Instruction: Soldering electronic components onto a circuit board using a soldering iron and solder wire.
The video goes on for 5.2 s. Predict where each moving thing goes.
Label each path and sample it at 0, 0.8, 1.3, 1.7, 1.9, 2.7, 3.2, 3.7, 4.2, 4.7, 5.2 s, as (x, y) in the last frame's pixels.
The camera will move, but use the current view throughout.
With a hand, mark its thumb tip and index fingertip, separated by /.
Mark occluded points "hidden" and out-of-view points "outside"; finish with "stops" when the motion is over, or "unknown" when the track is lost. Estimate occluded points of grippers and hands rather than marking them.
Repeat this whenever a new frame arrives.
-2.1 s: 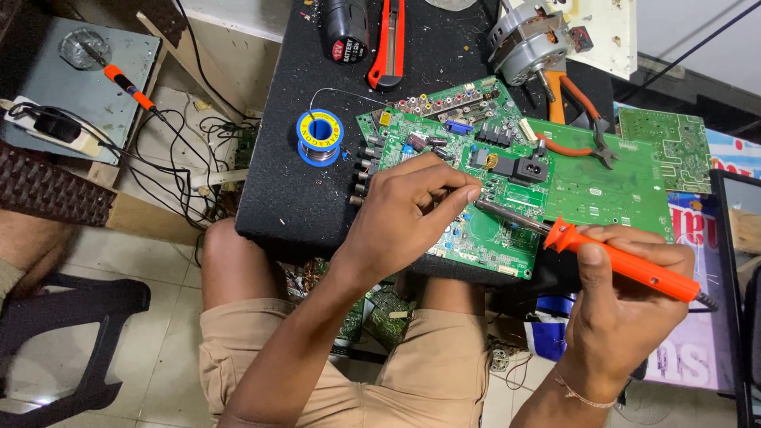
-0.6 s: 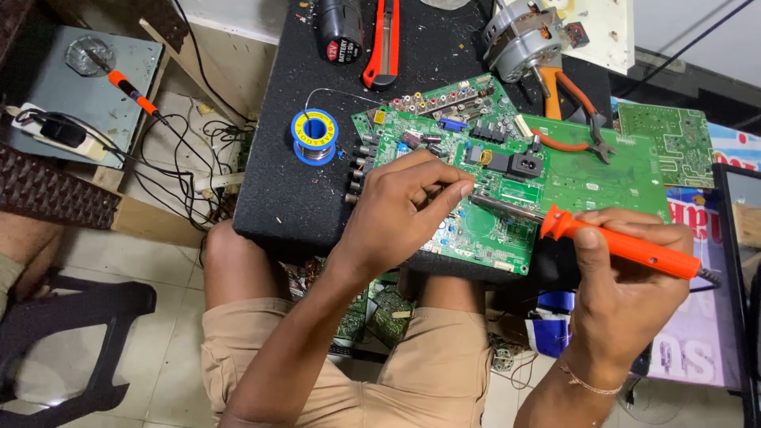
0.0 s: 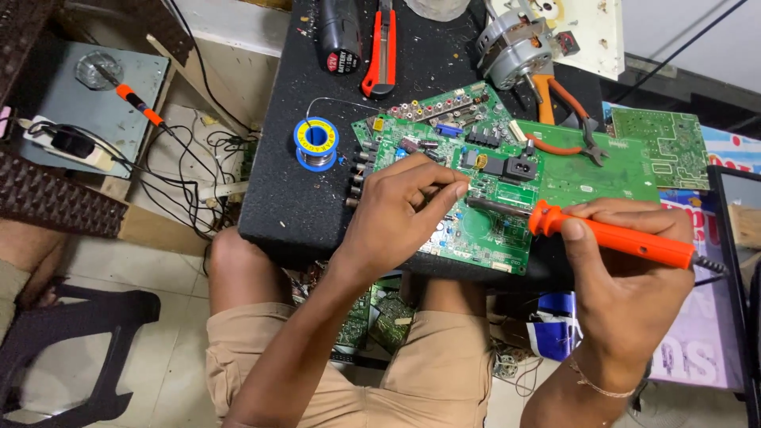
left hand: (462, 189)/(465, 185) (428, 191)/(437, 177) (363, 206)/(374, 195) (326, 203)/(335, 193) (327, 200)/(334, 189) (329, 194)/(335, 186) (324, 197)/(333, 186) (373, 166)/(381, 154) (401, 145)/(395, 113) (411, 150)/(395, 148) (429, 191)/(416, 188)
right hand: (570, 213)/(606, 220) (596, 210)/(625, 221) (590, 216)/(620, 224) (579, 221)/(616, 231) (587, 221)/(627, 233) (587, 215)/(619, 228) (584, 219)/(618, 231) (586, 221)/(617, 234) (584, 225)/(620, 237) (585, 224)/(620, 235) (585, 221)/(621, 229)

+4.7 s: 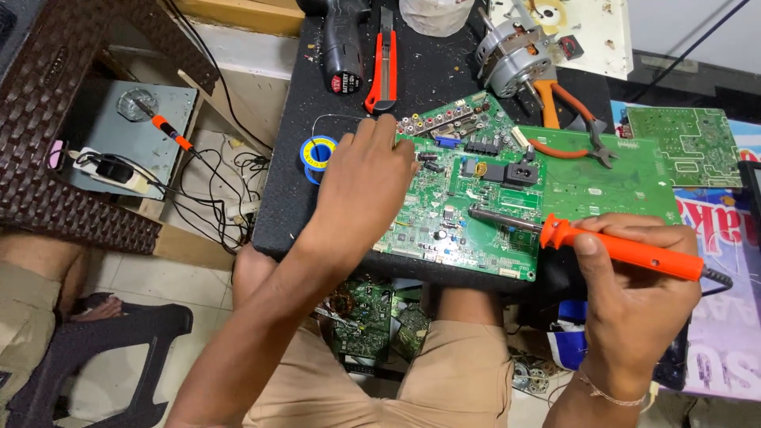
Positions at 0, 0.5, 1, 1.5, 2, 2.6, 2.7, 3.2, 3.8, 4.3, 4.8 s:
large orange soldering iron: (581, 239) (584, 234) (586, 230) (589, 233) (587, 234) (593, 235) (597, 236) (604, 239) (613, 245) stops
purple cylindrical capacitor: hidden hidden hidden (458, 192) (439, 194) (467, 203) (470, 204) (478, 204) (479, 206) (478, 219) (476, 234)
left hand: (411, 161)/(396, 160) (425, 200)/(413, 197) (452, 202)/(457, 208) (449, 183)/(460, 189) (437, 197)/(438, 192) (460, 204)/(464, 202) (462, 206)/(464, 201) (476, 210)/(473, 206) (477, 212)/(477, 204) (482, 209)/(481, 197) (479, 219)/(474, 205)
right hand: (583, 227)/(621, 236) (583, 224)/(621, 230) (587, 219)/(623, 225) (593, 222)/(627, 229) (589, 223)/(625, 229) (595, 223)/(633, 232) (600, 223)/(639, 233) (608, 225)/(644, 235) (619, 231)/(654, 244) (623, 236)/(660, 248) (623, 236)/(658, 251)

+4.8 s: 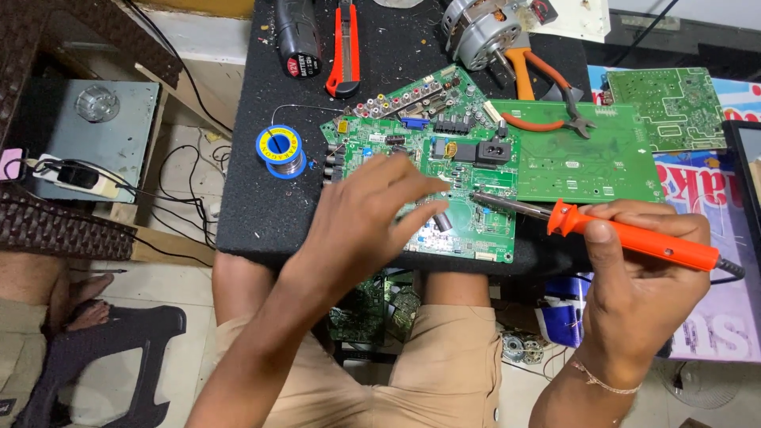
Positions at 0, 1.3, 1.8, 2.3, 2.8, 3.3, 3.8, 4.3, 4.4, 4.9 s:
large orange soldering iron: (590, 226) (562, 215) (555, 218) (547, 230) (543, 218) (541, 213) (542, 209) (545, 209) (550, 207) (540, 205)
purple cylindrical capacitor: (442, 221) (403, 187) (396, 184) (390, 187) (383, 184) (379, 185) stops
left hand: (445, 205)/(438, 190) (399, 192)/(402, 180) (392, 186)/(387, 180) (391, 192)/(387, 184) (386, 190)/(383, 180) (383, 191)/(379, 187) stops
right hand: (595, 213)/(631, 226) (563, 203)/(601, 208) (549, 213)/(595, 212) (538, 231)/(584, 224) (532, 218)/(582, 209) (535, 211)/(583, 203) (539, 206)/(585, 200) (544, 204)/(588, 202) (547, 204)/(594, 198) (536, 202)/(577, 194)

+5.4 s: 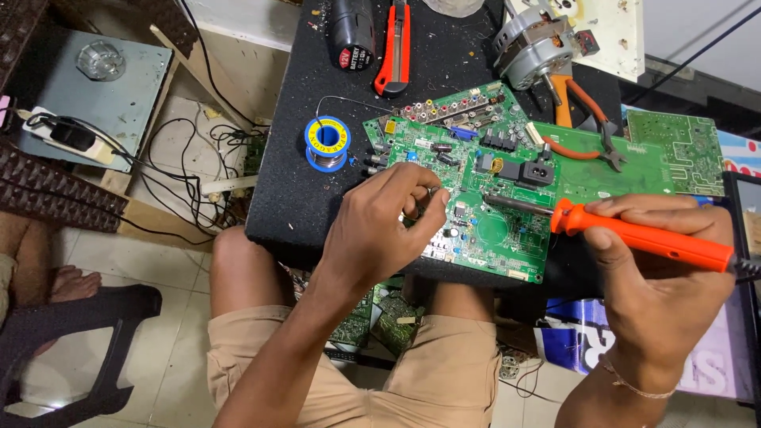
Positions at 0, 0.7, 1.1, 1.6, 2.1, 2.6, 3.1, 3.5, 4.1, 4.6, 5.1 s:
large orange soldering iron: (598, 225) (597, 230) (612, 238) (596, 255) (594, 261) (596, 253) (598, 240) (608, 238) (602, 229) (608, 232) (611, 235)
right hand: (593, 221)/(642, 221) (590, 224)/(636, 221) (600, 225)/(627, 239) (589, 258)/(639, 257) (579, 259)/(637, 265) (581, 249)/(637, 251) (593, 227)/(637, 232) (607, 227)/(650, 236) (596, 210)/(629, 223) (599, 214)/(645, 223) (598, 216)/(620, 232)

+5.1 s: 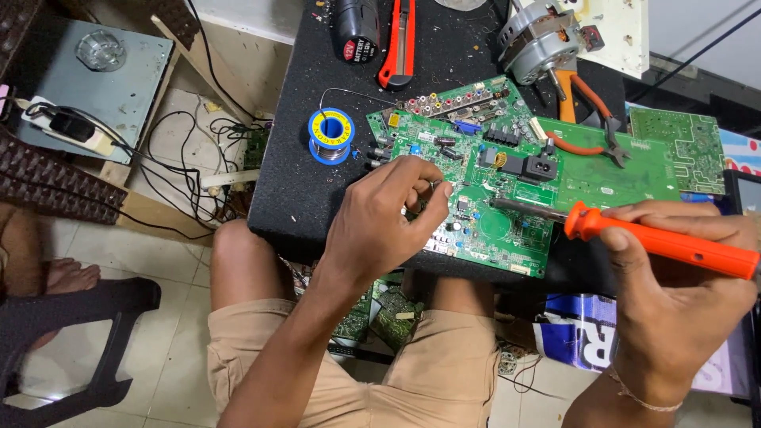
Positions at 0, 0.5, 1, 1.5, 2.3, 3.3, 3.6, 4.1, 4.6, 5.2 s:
large orange soldering iron: (616, 229) (612, 233) (617, 233) (622, 233) (629, 237) (631, 241) (621, 240) (614, 236) stops
small black capacitor: (445, 143) (445, 143) (445, 143) (445, 143) (445, 143) (451, 147) (470, 170) (475, 180) (484, 184) hidden
left hand: (440, 190)/(435, 190) (451, 191)/(447, 188) (430, 187)/(433, 179) (348, 189)/(353, 178) (374, 172)/(379, 158) (451, 151)/(446, 148) (467, 177)/(475, 168) (482, 192)/(483, 177) (484, 188)/(488, 178) (485, 189)/(492, 179)
right hand: (604, 211)/(626, 226) (603, 225)/(649, 226) (608, 225)/(654, 226) (614, 224)/(666, 227) (626, 231)/(675, 235) (624, 235)/(672, 239) (616, 236)/(661, 235) (609, 232)/(655, 233) stops

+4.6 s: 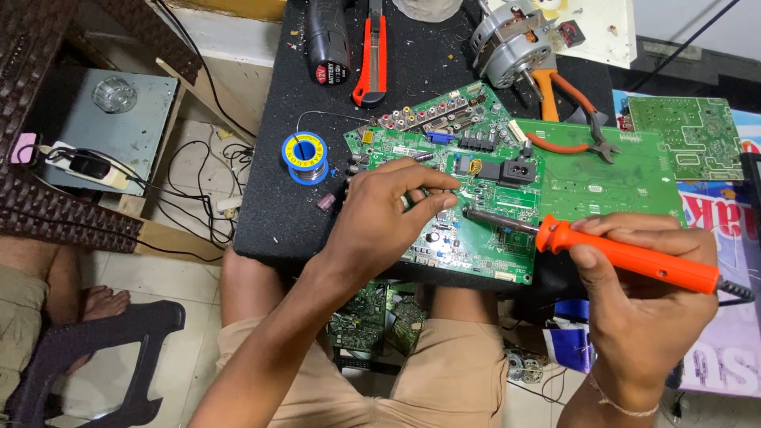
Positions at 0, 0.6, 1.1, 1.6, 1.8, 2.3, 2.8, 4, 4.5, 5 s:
large orange soldering iron: (584, 243) (584, 244) (583, 244) (582, 242) (591, 245) (605, 253) (631, 252) (639, 236) (638, 234) (632, 234)
small black capacitor: (453, 194) hidden hidden hidden hidden hidden (465, 207) hidden hidden hidden
left hand: (452, 199)/(456, 188) (456, 199)/(464, 188) (456, 202)/(467, 190) (459, 205)/(467, 192) (459, 206)/(468, 193) (462, 206)/(471, 192) (453, 192)/(466, 178) (458, 207)/(456, 202) (455, 203)/(452, 204) (392, 199)/(401, 195)
right hand: (580, 240)/(629, 238) (579, 238)/(626, 239) (578, 242)/(629, 240) (575, 240)/(623, 238) (587, 242)/(634, 242) (608, 251)/(653, 252) (670, 263)/(675, 271) (691, 261)/(666, 241) (682, 259)/(663, 245) (673, 251)/(656, 242)

